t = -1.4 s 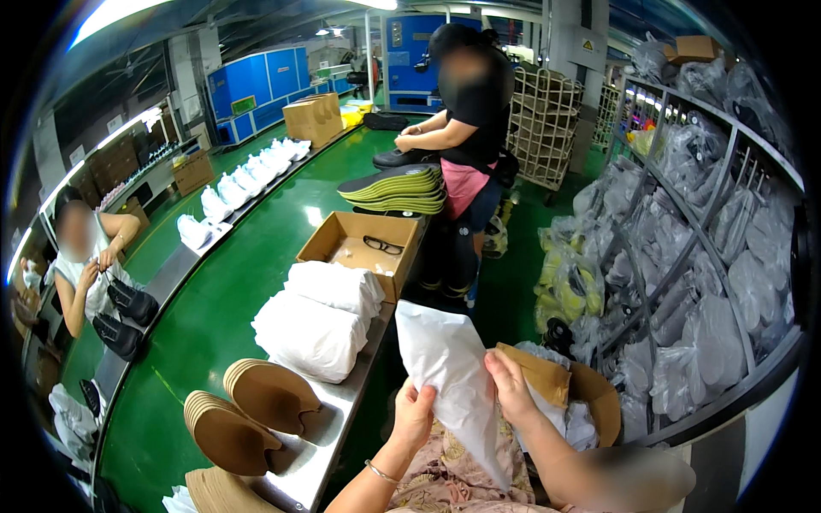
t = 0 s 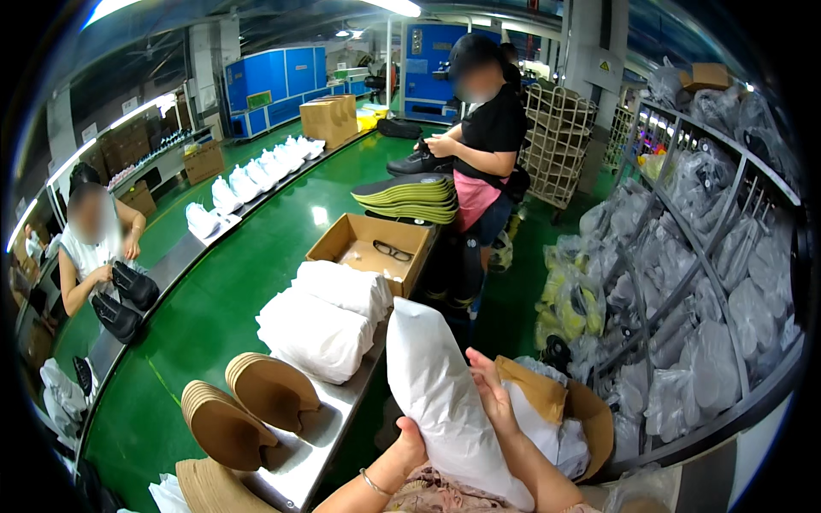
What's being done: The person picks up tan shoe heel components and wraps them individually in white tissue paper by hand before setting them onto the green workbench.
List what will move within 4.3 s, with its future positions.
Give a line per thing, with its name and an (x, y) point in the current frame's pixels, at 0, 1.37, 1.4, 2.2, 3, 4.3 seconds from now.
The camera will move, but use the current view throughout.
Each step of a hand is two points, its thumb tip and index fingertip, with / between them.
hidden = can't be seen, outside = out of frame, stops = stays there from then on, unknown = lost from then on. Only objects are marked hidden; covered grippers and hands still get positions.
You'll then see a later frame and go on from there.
white tissue-wrapped shoe insert: (444, 400) (465, 342) (463, 342) (449, 342) (461, 354) (474, 347)
left hand: (395, 417)/(455, 383) (419, 336)/(469, 321) (418, 337)/(469, 321) (410, 333)/(473, 325) (464, 393)/(475, 351) (413, 315)/(419, 315)
right hand: (478, 377)/(463, 366) (506, 382)/(513, 374) (506, 384)/(512, 376) (484, 375)/(484, 365) (524, 374)/(495, 365) (496, 395)/(537, 352)

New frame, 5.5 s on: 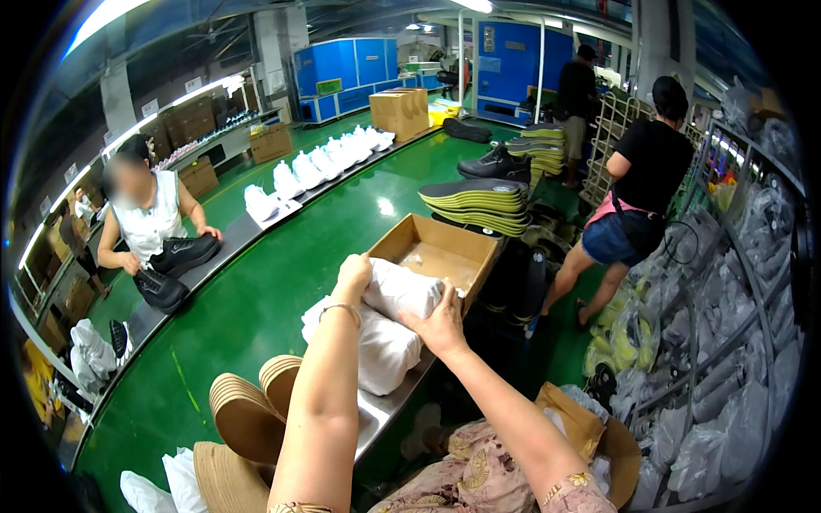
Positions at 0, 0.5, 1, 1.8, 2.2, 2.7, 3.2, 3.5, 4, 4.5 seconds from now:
tan molded shoe insert: (248, 426) (248, 426) (248, 426) (260, 425) (262, 424) (259, 452) (342, 452) (416, 441) (521, 439) (484, 432)
left hand: (367, 252)/(366, 276) (361, 231)/(333, 228) (382, 398)/(365, 373) (245, 377)/(248, 363) (252, 375)/(254, 361) (243, 377)/(246, 364) (228, 367)/(228, 365) (326, 395)/(336, 377) (494, 413)/(501, 421) (465, 409)/(485, 412)
right hand: (401, 314)/(440, 281) (404, 321)/(448, 276) (451, 342)/(455, 329) (257, 400)/(253, 397) (260, 400)/(256, 397) (270, 436)/(261, 426) (390, 409)/(363, 402) (468, 388)/(460, 379) (559, 381)/(555, 357) (542, 438)/(537, 442)

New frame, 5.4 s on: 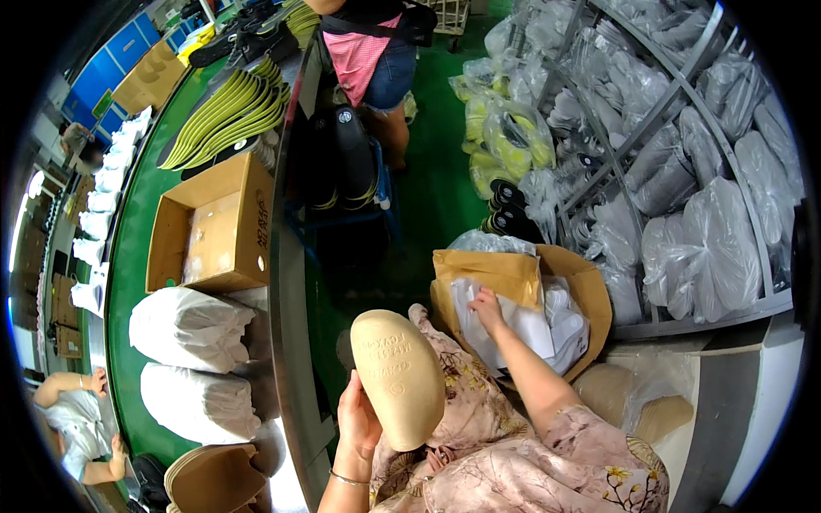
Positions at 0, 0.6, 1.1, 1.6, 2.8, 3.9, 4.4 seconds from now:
tan molded shoe insert: (398, 378) (414, 373) (417, 382) (421, 383) hidden hidden hidden
white tissue paper sheet: (503, 323) (480, 325) (496, 327) (508, 325) (493, 358) (424, 373) (425, 366)
left hand: (354, 373)/(377, 363) (373, 377)/(388, 376) (382, 381)/(395, 383) (387, 383)/(397, 383) (433, 403)/(424, 394) (352, 401)/(348, 397) (358, 395)/(356, 391)
right hand: (468, 303)/(469, 306) (502, 321)/(507, 325) (526, 314)/(528, 315) (542, 304)/(547, 310) (456, 435)/(464, 429) (513, 362)/(510, 357) (477, 365)/(475, 362)

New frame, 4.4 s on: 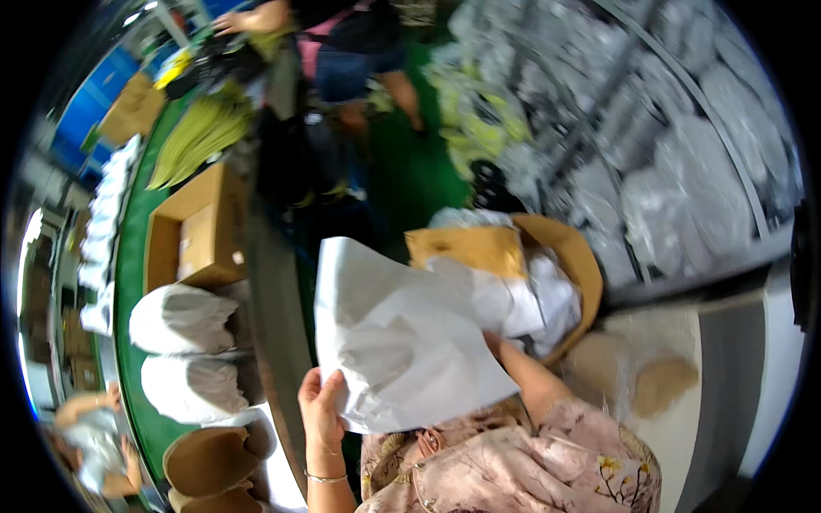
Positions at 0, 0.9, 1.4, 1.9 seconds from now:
white tissue paper sheet: (400, 340) (389, 315) (391, 335) (407, 380)
left hand: (338, 371)/(337, 368) (349, 352)/(354, 347) (337, 358)/(352, 342) (342, 383)/(367, 362)
right hand: (474, 345)/(472, 343) (435, 383)/(415, 341) (408, 394)/(379, 384) (415, 454)/(388, 445)

